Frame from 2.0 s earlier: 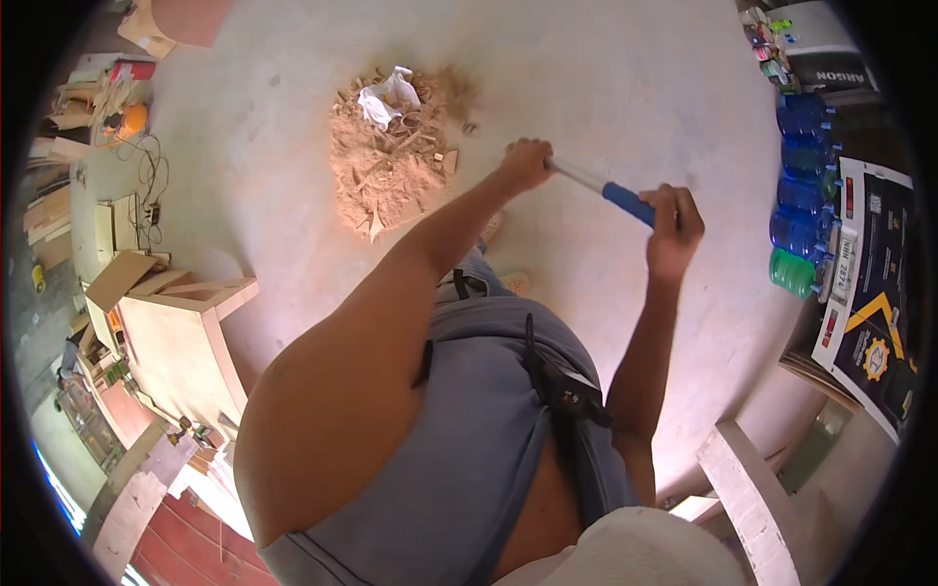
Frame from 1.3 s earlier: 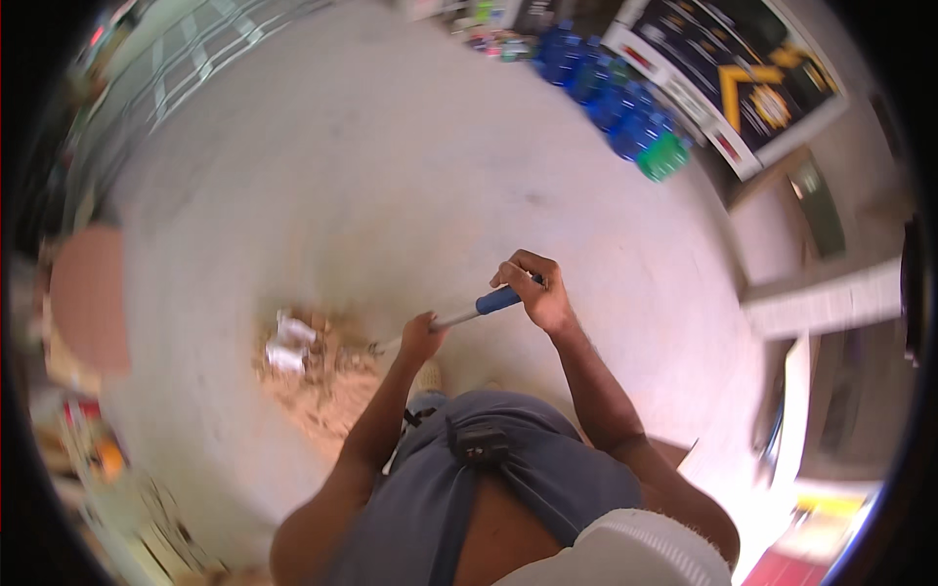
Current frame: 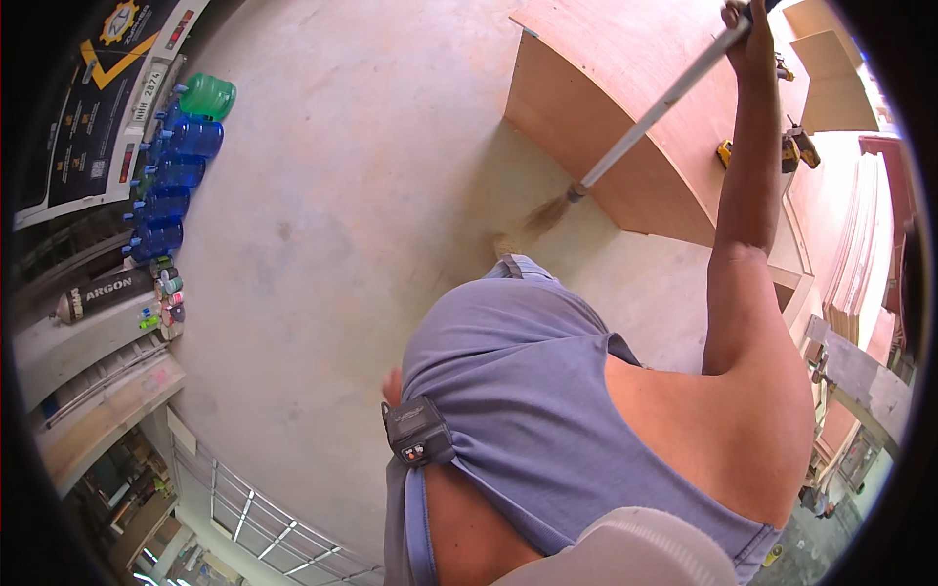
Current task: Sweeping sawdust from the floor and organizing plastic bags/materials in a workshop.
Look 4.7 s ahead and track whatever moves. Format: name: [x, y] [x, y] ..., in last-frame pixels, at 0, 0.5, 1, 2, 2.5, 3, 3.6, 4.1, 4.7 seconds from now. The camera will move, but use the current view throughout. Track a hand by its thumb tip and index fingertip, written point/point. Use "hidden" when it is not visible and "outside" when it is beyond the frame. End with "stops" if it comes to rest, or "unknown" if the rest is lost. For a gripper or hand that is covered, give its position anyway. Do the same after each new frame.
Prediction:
broom with silver and blue handle: [623, 146] [670, 170] [673, 192] stops
left hand: [387, 357]/[386, 358] [395, 299]/[391, 301] [378, 261]/[377, 267] [281, 138]/[283, 147] [265, 99]/[271, 106] [139, 66]/[143, 67] [83, 83]/[87, 84] [83, 85]/[88, 84] [89, 98]/[92, 100]
right hand: [756, 0]/[745, 9] [757, 100]/[756, 112] [745, 167]/[735, 170] [432, 30]/[439, 33] outside outside [191, 1]/[194, 2] [217, 1]/outside [216, 5]/[221, 2]

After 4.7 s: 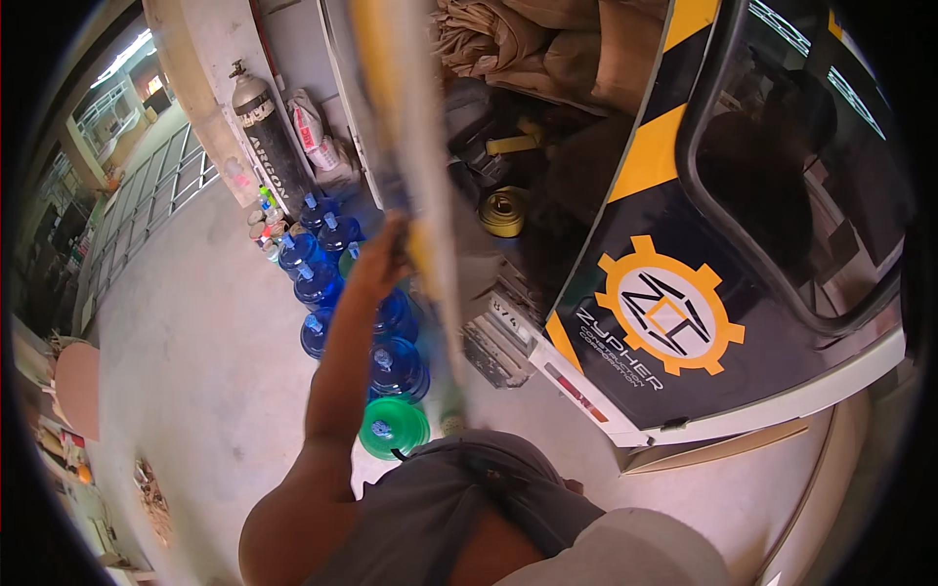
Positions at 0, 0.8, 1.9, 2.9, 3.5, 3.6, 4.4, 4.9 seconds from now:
van's left rear door: [410, 146] [224, 239] [328, 119] stops
pale tan plastic bag: [579, 168] [579, 168] [579, 168] [583, 148] [536, 75] [513, 66] [403, 156] [399, 203]
brown paper sack: hidden hidden [594, 65] [594, 65] [594, 65] [594, 65] [579, 43] [615, 77]
left hand: [396, 226]/[410, 224] [183, 358]/[189, 354] [419, 99]/[384, 94] [551, 153]/[559, 172] [505, 53]/[499, 48] [472, 44]/[465, 41] [377, 154]/[371, 147] [384, 188]/[373, 187]
right hand: [557, 481]/[560, 486] [571, 419]/[573, 422] [522, 262]/[533, 253] [590, 104]/[631, 105] [600, 71]/[648, 80] [574, 90]/[618, 92] [565, 102]/[586, 100] [588, 158]/[598, 180]

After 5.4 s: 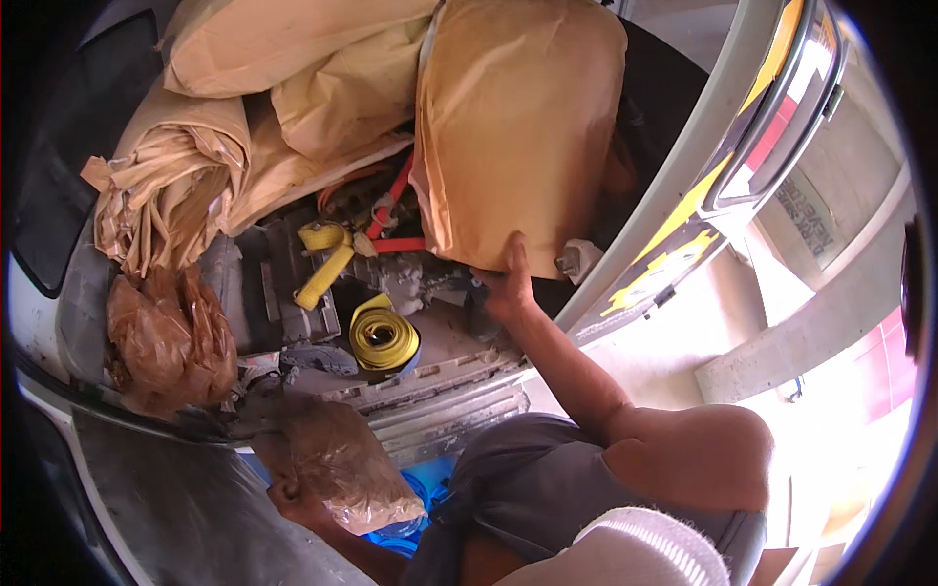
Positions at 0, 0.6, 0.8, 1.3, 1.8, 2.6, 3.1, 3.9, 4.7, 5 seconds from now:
pale tan plastic bag: [340, 466] [339, 481] [338, 464] [330, 470] [328, 468] [464, 489] [668, 516] [744, 549] [727, 556] [710, 544]
brown paper sack: [516, 132] [557, 104] [574, 78] [559, 63] [530, 86] [530, 86] hidden hidden hidden hidden
left hand: [296, 471]/[290, 483] [305, 493]/[299, 506] [309, 494]/[303, 507] [299, 490]/[291, 503] [331, 456]/[295, 453] [413, 508]/[407, 501] [595, 573]/[594, 564] [726, 575]/[733, 581] [745, 574]/[731, 579] [739, 557]/[727, 564]
right hand: [525, 238]/[500, 249] [555, 99]/[554, 100] [591, 38]/[596, 45] [638, 96]/[655, 102] [343, 333]/[335, 324] [429, 465]/[424, 459] [604, 483]/[588, 481] [720, 585]/outside [718, 553]/[714, 560] [695, 519]/[681, 526]

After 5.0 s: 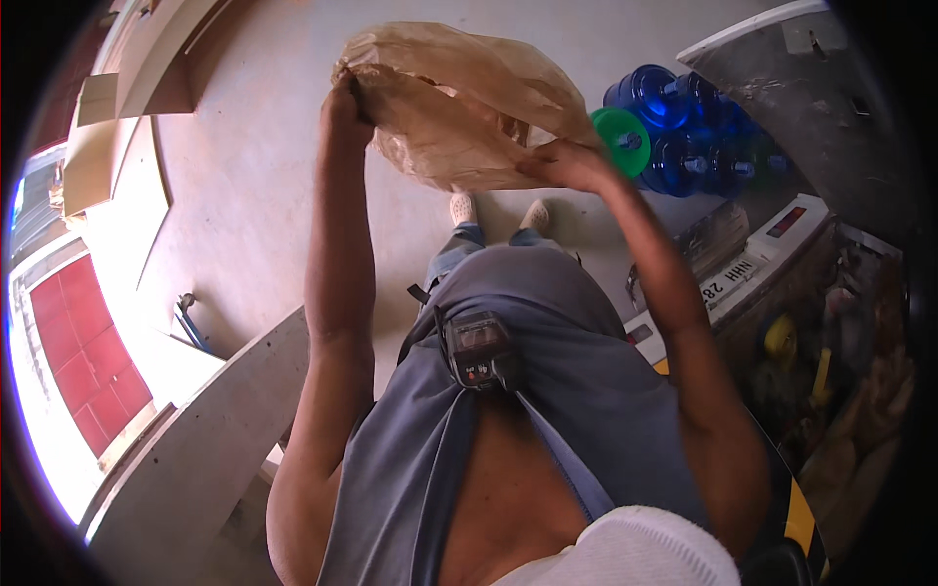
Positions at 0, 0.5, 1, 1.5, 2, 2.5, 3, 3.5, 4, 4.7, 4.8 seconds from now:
van's left rear door: [821, 103] [821, 103] [821, 103] [821, 103] [821, 103] [821, 103] [861, 105] [852, 97] [837, 95] [834, 147] [834, 147]
pale tan plastic bag: [462, 110] [462, 111] [421, 142] [393, 193] [444, 151] [369, 141] [355, 187] [336, 190] [322, 123] [363, 11] [364, 6]
orange translucent plastic bag: hidden hidden hidden [366, 124] [442, 54] hidden [659, 93] [593, 19] [592, 31] outside outside
left hand: [351, 67]/[373, 57] [380, 64]/[391, 64] [308, 114]/[341, 107] [315, 131]/[318, 121] [402, 112]/[403, 110] [330, 175]/[334, 174] [341, 222]/[346, 221] [313, 220]/[322, 218] [285, 163]/[298, 163] [330, 31]/[330, 44] [327, 25]/[330, 34]
right hand: [527, 173]/[526, 159] [479, 76]/[474, 57] [414, 133]/[413, 126] [373, 86]/[356, 83] outside unknown

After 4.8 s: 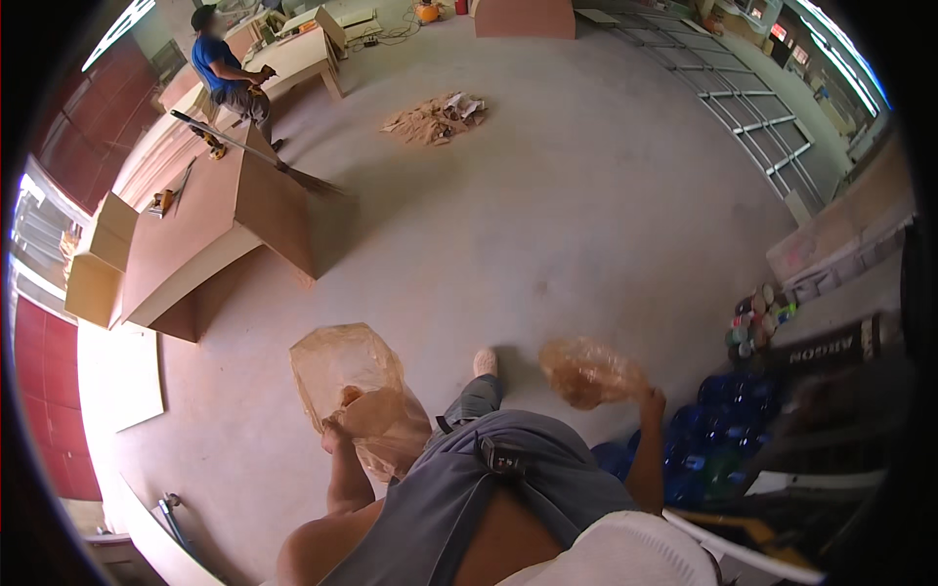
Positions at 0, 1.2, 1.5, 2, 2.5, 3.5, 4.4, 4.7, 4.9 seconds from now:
pale tan plastic bag: [361, 396] [416, 172] [430, 135] [433, 72] [446, 35] [449, 2] outside outside outside
orange translucent plastic bag: [591, 372] [604, 151] [608, 175] [625, 137] [575, 69] [552, 57] [528, 26] [526, 27] [517, 23]
left hand: [327, 421]/[330, 423] [389, 202]/[392, 227] [407, 162]/[404, 178] [414, 96]/[415, 112] [426, 50]/[426, 61] [431, 13]/[432, 21] outside outside outside
right hand: [643, 390]/[645, 393] [630, 156]/[634, 162] [637, 194]/[640, 197] [617, 132]/[620, 134] [593, 71]/[597, 73] [566, 55]/[567, 57] [540, 23]/[541, 24] [537, 23]/[538, 25] [529, 21]/[530, 23]

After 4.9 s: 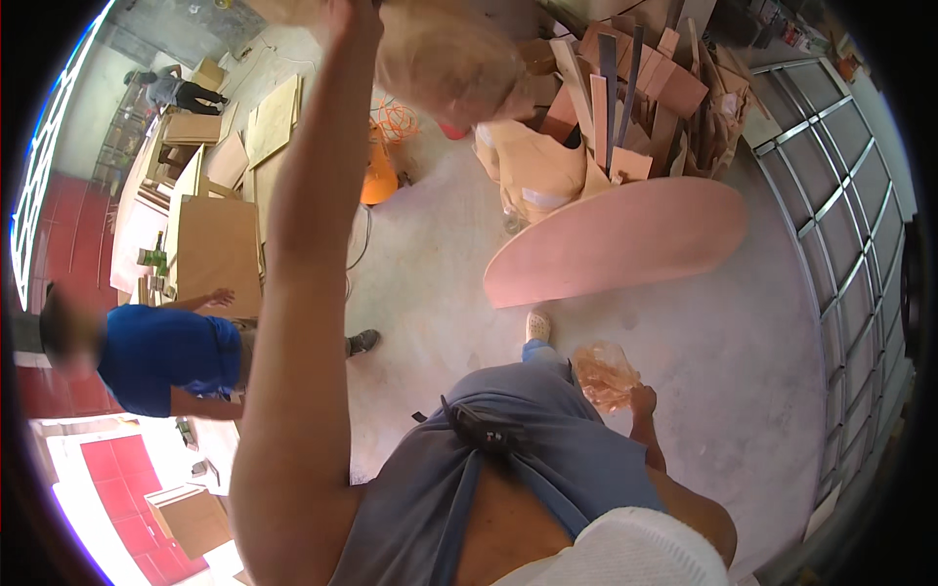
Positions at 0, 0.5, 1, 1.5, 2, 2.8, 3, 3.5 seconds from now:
pale tan plastic bag: [432, 59] [521, 57] stops
orange translucent plastic bag: [604, 375] [627, 304] [576, 155] [585, 224] [468, 412] [363, 579] [333, 548] [368, 475]
left hand: outside [517, 136]/[521, 139] [525, 181]/[505, 167] [542, 236]/[546, 236] [419, 453]/[415, 449] outside outside/[387, 575] [371, 493]/[368, 481]
right hand: [633, 391]/[635, 392] [653, 324]/[656, 326] [606, 114]/[603, 129] [625, 168]/[603, 169] [547, 310]/[547, 306] [324, 566]/[323, 567] [300, 525]/[303, 533] [340, 479]/[350, 488]

